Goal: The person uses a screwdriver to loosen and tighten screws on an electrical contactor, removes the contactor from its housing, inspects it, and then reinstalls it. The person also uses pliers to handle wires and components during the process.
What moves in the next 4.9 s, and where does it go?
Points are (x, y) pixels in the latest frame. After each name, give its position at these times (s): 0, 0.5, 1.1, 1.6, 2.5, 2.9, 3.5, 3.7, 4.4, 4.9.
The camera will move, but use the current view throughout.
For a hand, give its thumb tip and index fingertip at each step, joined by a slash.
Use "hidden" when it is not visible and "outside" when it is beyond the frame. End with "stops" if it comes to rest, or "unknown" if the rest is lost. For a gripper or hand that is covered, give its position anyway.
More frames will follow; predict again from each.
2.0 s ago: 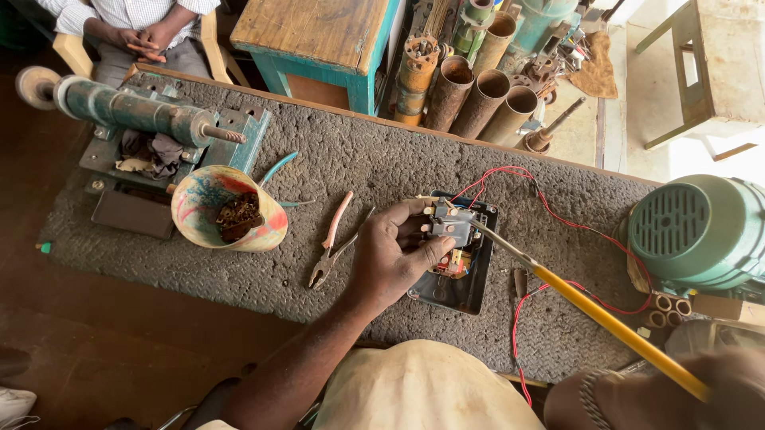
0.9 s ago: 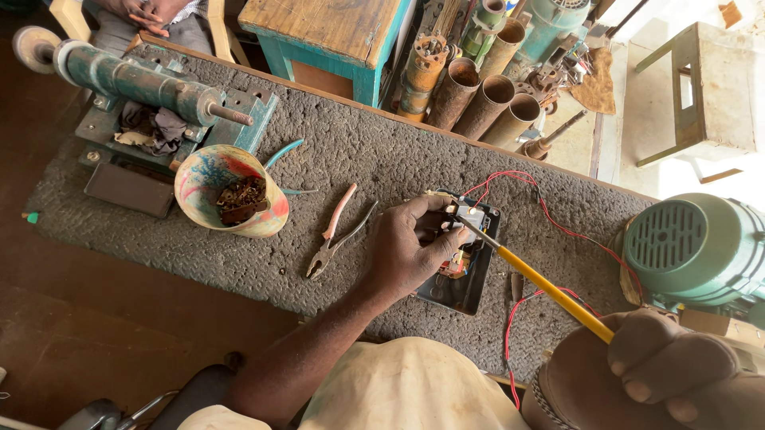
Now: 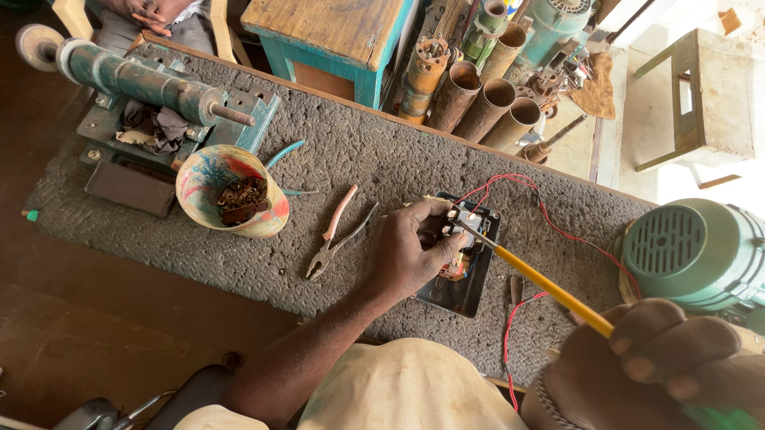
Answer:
yellow screwdriver with green handle: (565, 299) (552, 308) (559, 306) (558, 302) (560, 294) (604, 326) (549, 301) (561, 301) (545, 292) (545, 293)
contactor block with copper contacts and blue label: (464, 227) (455, 229) (456, 219) (461, 225) (459, 221) (447, 205) (452, 198) (455, 198) (451, 200) (449, 195)
left hand: (462, 238)/(454, 214) (455, 237)/(451, 223) (459, 227)/(457, 209) (460, 230)/(458, 210) (458, 228)/(453, 202) (446, 235)/(438, 187) (453, 228)/(442, 178) (457, 228)/(446, 175) (442, 214)/(445, 183) (440, 208)/(440, 178)
right hand: (693, 422)/(673, 384) outside (700, 412)/(682, 419) outside outside outside outside/(685, 421) (707, 421)/(684, 409) (693, 427)/(706, 406) (694, 408)/(684, 403)

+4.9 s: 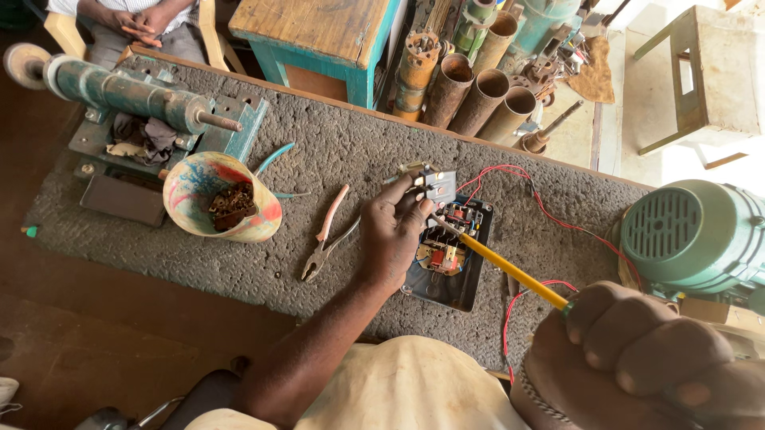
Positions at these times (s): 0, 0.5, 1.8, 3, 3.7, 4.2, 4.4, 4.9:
yellow screwdriver with green handle: (528, 282) (504, 284) (603, 293) (545, 282) stops
contactor block with copper contacts and blue label: (436, 189) (433, 195) (427, 205) (450, 236) (447, 233) (453, 237) stops
left hand: (428, 202)/(427, 172) (423, 206)/(425, 177) (415, 211)/(420, 188) (426, 183)/(445, 197) (448, 234)/(462, 229) (456, 236)/(468, 245) (456, 235)/(469, 243) (461, 251)/(468, 254)
right hand: (672, 392)/(666, 387) (666, 429)/(639, 412) (623, 204)/(589, 212) (444, 277)/(462, 251) (467, 267)/(473, 253) (470, 258)/(471, 239) (468, 257)/(469, 239) (507, 239)/(488, 219)

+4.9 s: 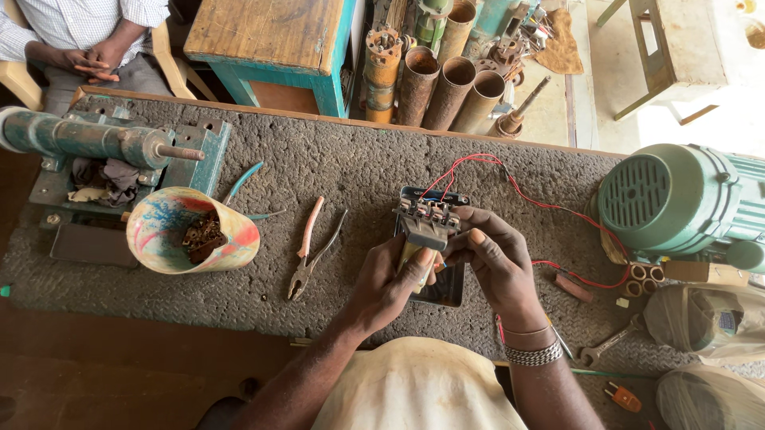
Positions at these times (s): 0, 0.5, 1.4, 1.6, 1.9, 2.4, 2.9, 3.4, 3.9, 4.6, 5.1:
contactor block with copper contacts and blue label: (424, 236) (429, 269) (431, 371) (431, 373) (432, 374) (433, 374) (432, 374) (432, 376) (422, 311) (420, 270) (420, 263)
left hand: (429, 252)/(439, 251) (455, 313)/(437, 280) (419, 389)/(409, 356) (414, 393)/(411, 357) (417, 393)/(411, 359) (420, 388)/(411, 359) (418, 387)/(411, 359) (421, 386)/(409, 362) (445, 338)/(432, 325) (446, 295)/(440, 283) (444, 285)/(440, 274)
right hand: (477, 232)/(457, 213) (464, 281)/(455, 251) (456, 374)/(445, 334) (456, 379)/(448, 338) (456, 379)/(448, 340) (457, 377)/(449, 342) (459, 379)/(448, 344) (457, 376)/(444, 338) (448, 326)/(438, 281) (449, 280)/(449, 238) (441, 281)/(464, 227)

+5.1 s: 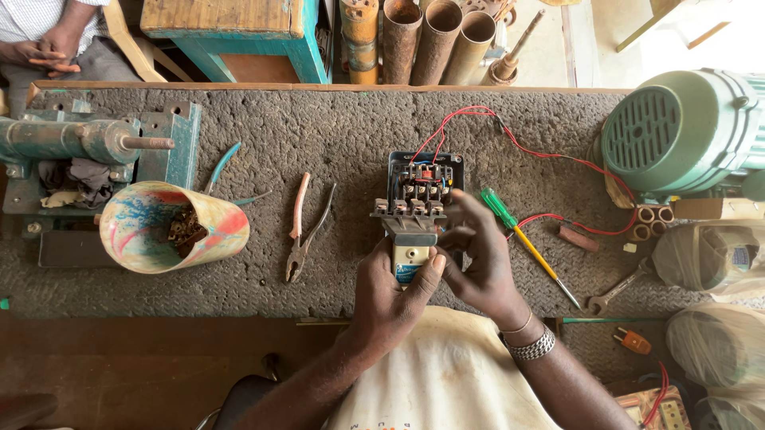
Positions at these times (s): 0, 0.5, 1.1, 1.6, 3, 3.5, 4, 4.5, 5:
contactor block with copper contacts and blue label: (411, 236) (416, 238) (429, 243) (432, 245) (417, 223) (413, 265) (425, 293) (438, 326) (436, 327)
left hand: (438, 259)/(433, 247) (443, 261)/(436, 250) (457, 274)/(450, 254) (459, 276)/(454, 255) (440, 260)/(426, 226) (421, 272)/(418, 251) unknown
right hand: (436, 251)/(457, 193) (449, 243)/(460, 202) (470, 235)/(462, 200) (472, 236)/(462, 207) (453, 245)/(439, 214) (443, 301)/(421, 263) (456, 320)/(435, 296) (447, 302)/(434, 308) (444, 303)/(429, 300)

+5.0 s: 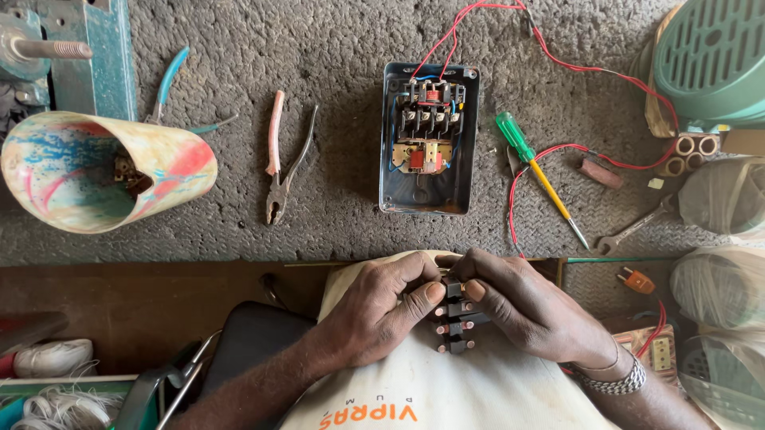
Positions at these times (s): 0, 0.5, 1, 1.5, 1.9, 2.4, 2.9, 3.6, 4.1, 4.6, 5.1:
contactor block with copper contacts and blue label: (455, 314) (459, 319) (458, 323) (461, 324) (461, 324) (464, 325) (463, 319) (446, 271) (440, 230) (429, 203) (419, 200)
left hand: (443, 288)/(434, 292) (443, 295)/(433, 304) (443, 298)/(429, 312) (445, 298)/(439, 315) (443, 298)/(439, 317) (446, 299)/(443, 313) (445, 292)/(441, 310) (407, 229)/(422, 248) (405, 249)/(428, 206) (379, 173)/(428, 174) (388, 175)/(434, 178)
right hand: (467, 286)/(448, 277) (468, 289)/(454, 281) (466, 294)/(455, 293) (469, 292)/(460, 296) (467, 291)/(464, 297) (469, 291)/(467, 296) (473, 287)/(460, 283) (460, 314)/(450, 255) (455, 272)/(453, 213) (452, 246)/(456, 184) (448, 256)/(449, 189)

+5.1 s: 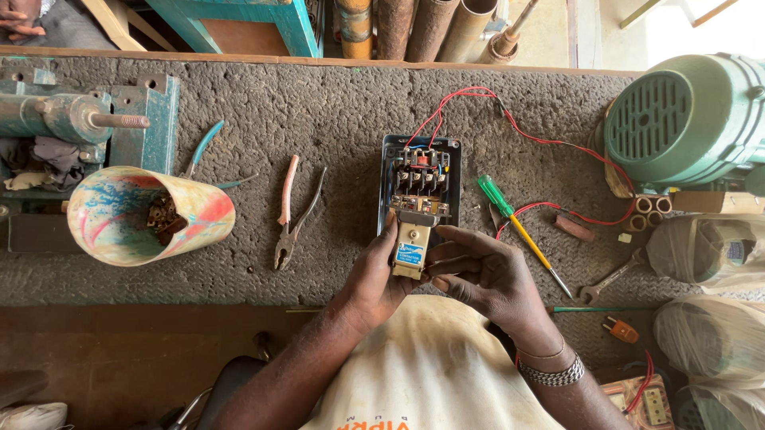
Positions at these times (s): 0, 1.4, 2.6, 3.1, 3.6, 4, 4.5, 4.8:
contactor block with copper contacts and blue label: (414, 239) (465, 237) (510, 254) (517, 244) (518, 239) (536, 231) (451, 206) (424, 209)
left hand: (388, 218)/(425, 222) (385, 258)/(371, 228) (381, 213)/(376, 213) (391, 206)/(389, 203) (392, 204)/(391, 203) (390, 218)/(381, 215) (385, 240)/(375, 195) (389, 240)/(373, 192)
right hand: (439, 284)/(438, 229) (448, 256)/(478, 216) (497, 265)/(527, 243) (504, 255)/(531, 234) (505, 251)/(530, 228) (519, 242)/(550, 221) (435, 229)/(466, 192) (409, 223)/(437, 187)

